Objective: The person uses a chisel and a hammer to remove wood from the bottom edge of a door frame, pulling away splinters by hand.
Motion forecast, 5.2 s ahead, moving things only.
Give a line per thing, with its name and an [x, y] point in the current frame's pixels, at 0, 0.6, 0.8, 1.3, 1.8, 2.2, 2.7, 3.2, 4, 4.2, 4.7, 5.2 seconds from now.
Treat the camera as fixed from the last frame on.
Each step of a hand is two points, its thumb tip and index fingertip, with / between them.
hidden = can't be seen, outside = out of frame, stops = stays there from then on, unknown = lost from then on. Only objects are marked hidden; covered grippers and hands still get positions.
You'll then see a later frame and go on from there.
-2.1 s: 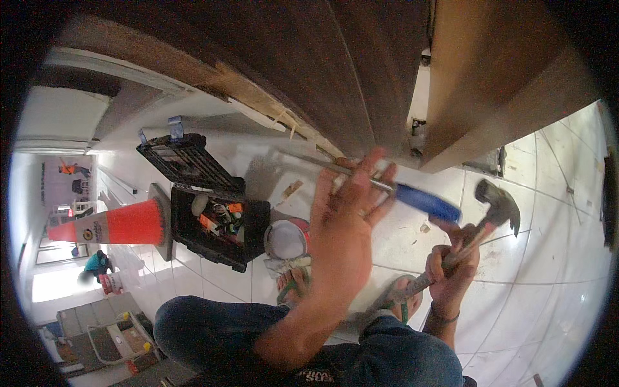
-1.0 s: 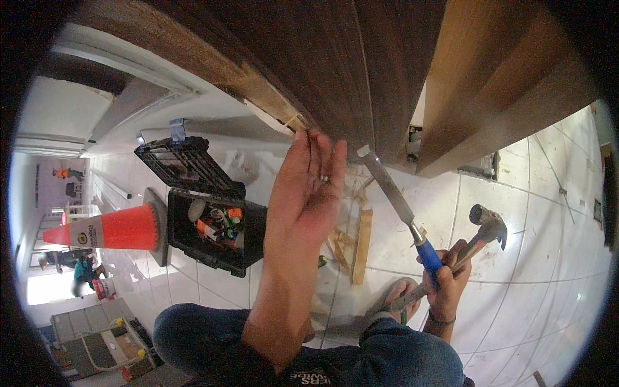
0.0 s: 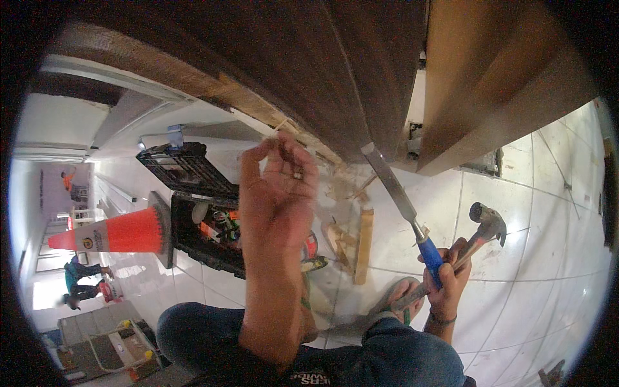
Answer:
blue-handled chisel: [411, 219] [414, 218] [413, 218] [411, 219] [404, 222] [407, 223] [403, 224] [395, 211] [382, 184] [385, 177] [388, 171] [393, 159]
claw hammer: [459, 260] [459, 263] [458, 264] [456, 263] [455, 264] [457, 265] [454, 266] [458, 258] [484, 244] [477, 270] [462, 269] [469, 260]
thin wood splinter: [280, 126] [280, 126] [280, 126] [276, 142] hidden hidden hidden hidden hidden hidden hidden hidden
small pale wood splinter: hidden hidden hidden hidden [278, 131] [282, 127] [286, 147] hidden hidden hidden hidden hidden
left hand: [263, 144]/[273, 140] [275, 156]/[291, 143] [279, 145]/[299, 141] [268, 168]/[276, 157] [295, 182]/[298, 177] [261, 138]/[276, 130] [281, 155]/[279, 146] [384, 207]/[363, 178] [387, 186]/[344, 152] [384, 176]/[347, 143] [388, 168]/[353, 138] [393, 160]/[359, 132]
right hand: [446, 266]/[454, 255] [447, 264]/[452, 257] [447, 264]/[452, 257] [444, 264]/[451, 258] [443, 264]/[449, 256] [447, 267]/[448, 259] [443, 268]/[447, 258] [428, 257]/[453, 247] [487, 235]/[476, 229] [497, 260]/[474, 255] [489, 261]/[466, 257] [494, 245]/[471, 250]

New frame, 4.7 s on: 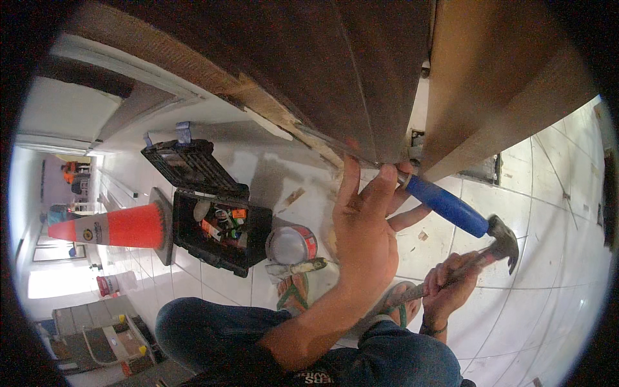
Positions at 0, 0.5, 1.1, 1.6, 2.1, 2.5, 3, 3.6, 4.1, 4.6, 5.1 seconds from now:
blue-handled chisel: [392, 174] [397, 163] [395, 168] [394, 171] [396, 175] [395, 163] [398, 159] [399, 158] [393, 154] [391, 156] [382, 195]
claw hammer: [460, 274] [467, 264] [466, 262] [466, 263] [466, 263] [467, 263] [473, 264] [473, 262] [471, 255] [462, 252] [456, 246]
left hand: [392, 171]/[359, 141] [397, 163]/[365, 136] [394, 166]/[360, 139] [393, 171]/[358, 140] [397, 173]/[361, 143] [398, 163]/[361, 133] [400, 158]/[358, 131] [399, 157]/[362, 132] [395, 153]/[357, 128] [393, 155]/[361, 131] [375, 187]/[368, 168]
right hand: [486, 266]/[464, 262] [492, 251]/[469, 255] [491, 248]/[469, 252] [492, 251]/[467, 254] [492, 251]/[465, 256] [491, 249]/[468, 253] [502, 243]/[480, 247] [506, 247]/[481, 250] [497, 237]/[473, 245] [483, 235]/[462, 240] [441, 247]/[452, 231]

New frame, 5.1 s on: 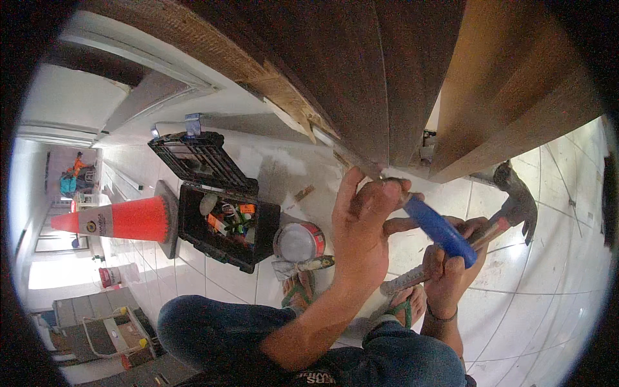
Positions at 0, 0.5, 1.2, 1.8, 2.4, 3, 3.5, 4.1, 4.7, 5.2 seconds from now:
blue-handled chisel: [395, 193] [390, 192] [403, 225] [421, 200] [430, 177] [421, 176] [422, 174] [422, 169] [426, 169] [428, 166]
claw hammer: [466, 247] [462, 248] [473, 256] [504, 263] [508, 248] [502, 249] [496, 254] [494, 254] [489, 285] [490, 273]
flat pale wood chip: [308, 129] [308, 131] [301, 185] hidden hidden hidden hidden hidden hidden hidden
left hand: [389, 185]/[382, 166] [317, 146]/[315, 136] [273, 204]/[279, 199] [450, 228]/[419, 184] [452, 192]/[381, 128] [445, 189]/[365, 131] [446, 184]/[371, 133] [447, 178]/[363, 128] [447, 172]/[365, 128] [451, 172]/[366, 125]
right hand: [453, 247]/[462, 231] [444, 245]/[460, 234] [474, 251]/[477, 243] [486, 267]/[498, 247] [514, 245]/[509, 221] [518, 256]/[505, 227] [520, 243]/[503, 230] [515, 241]/[499, 225] [513, 276]/[496, 267] [512, 267]/[494, 257]

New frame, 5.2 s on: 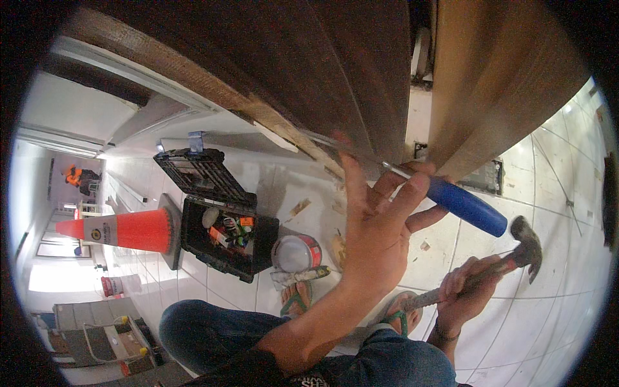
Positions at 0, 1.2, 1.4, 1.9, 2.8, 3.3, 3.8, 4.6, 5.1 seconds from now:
blue-handled chisel: [404, 175] [396, 181] [399, 181] [400, 180] [406, 173] [403, 173] [407, 172] [409, 170] [382, 168]
claw hammer: [480, 278] [475, 271] [476, 271] [475, 272] [483, 288] [481, 282] [476, 282] [492, 285] [468, 279]
left hand: [423, 180]/[349, 141] [426, 192]/[352, 142] [428, 191]/[356, 142] [426, 187]/[349, 143] [426, 177]/[349, 131] [419, 175]/[350, 127] [427, 177]/[349, 131] [425, 175]/[347, 131] [391, 166]/[318, 134]
right hand: [502, 271]/[483, 262] [502, 261]/[479, 255] [501, 261]/[478, 256] [501, 265]/[479, 252] [513, 284]/[498, 266] [508, 271]/[494, 255] [489, 268]/[474, 260] [520, 276]/[502, 280] [488, 267]/[467, 268]

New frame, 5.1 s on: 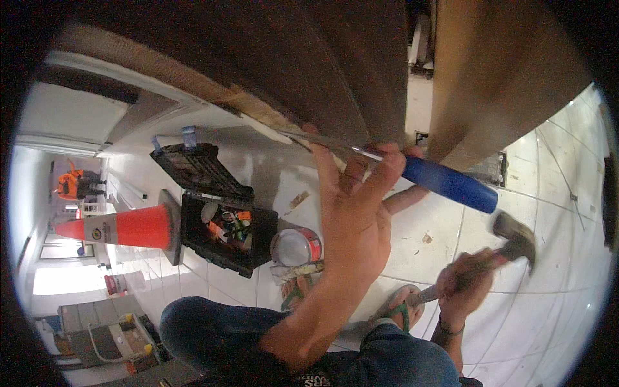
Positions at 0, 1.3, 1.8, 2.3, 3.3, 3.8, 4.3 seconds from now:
blue-handled chisel: [383, 159] [406, 162] [406, 157] [405, 152] [393, 149] [390, 150] [384, 147]
claw hammer: [473, 276] [479, 273] [482, 259] [486, 258] [472, 251] [459, 248] [448, 246]
left hand: [393, 157]/[315, 123] [427, 166]/[346, 121] unknown
right hand: [494, 264]/[472, 264] [491, 258]/[480, 256] [505, 237]/[483, 243] [523, 250]/[499, 247] [504, 232]/[479, 240] [485, 228]/[462, 239] [470, 221]/[449, 240]

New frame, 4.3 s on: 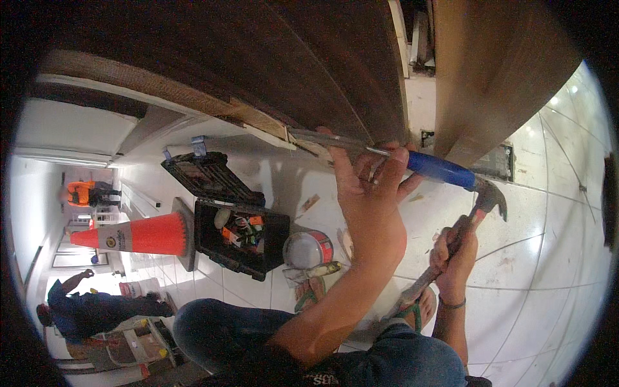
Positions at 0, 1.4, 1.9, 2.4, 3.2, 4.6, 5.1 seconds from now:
blue-handled chisel: [385, 153] [408, 170] [382, 180] [365, 203] [402, 242] [395, 234] [410, 228]
claw hammer: [455, 246] [475, 243] [456, 235] [447, 240] [459, 267] [456, 264] [465, 262]
left hand: [407, 156]/[335, 132] [411, 166]/[394, 156] [378, 170]/[368, 155] [364, 200]/[348, 185] [247, 167]/[267, 155] [277, 150]/[292, 145] [272, 158]/[277, 155]
right hand: [476, 219]/[456, 239] [470, 230]/[465, 217] [456, 213]/[458, 218] [443, 221]/[447, 222] [462, 253]/[463, 247] [460, 249]/[460, 243] [471, 243]/[469, 242]

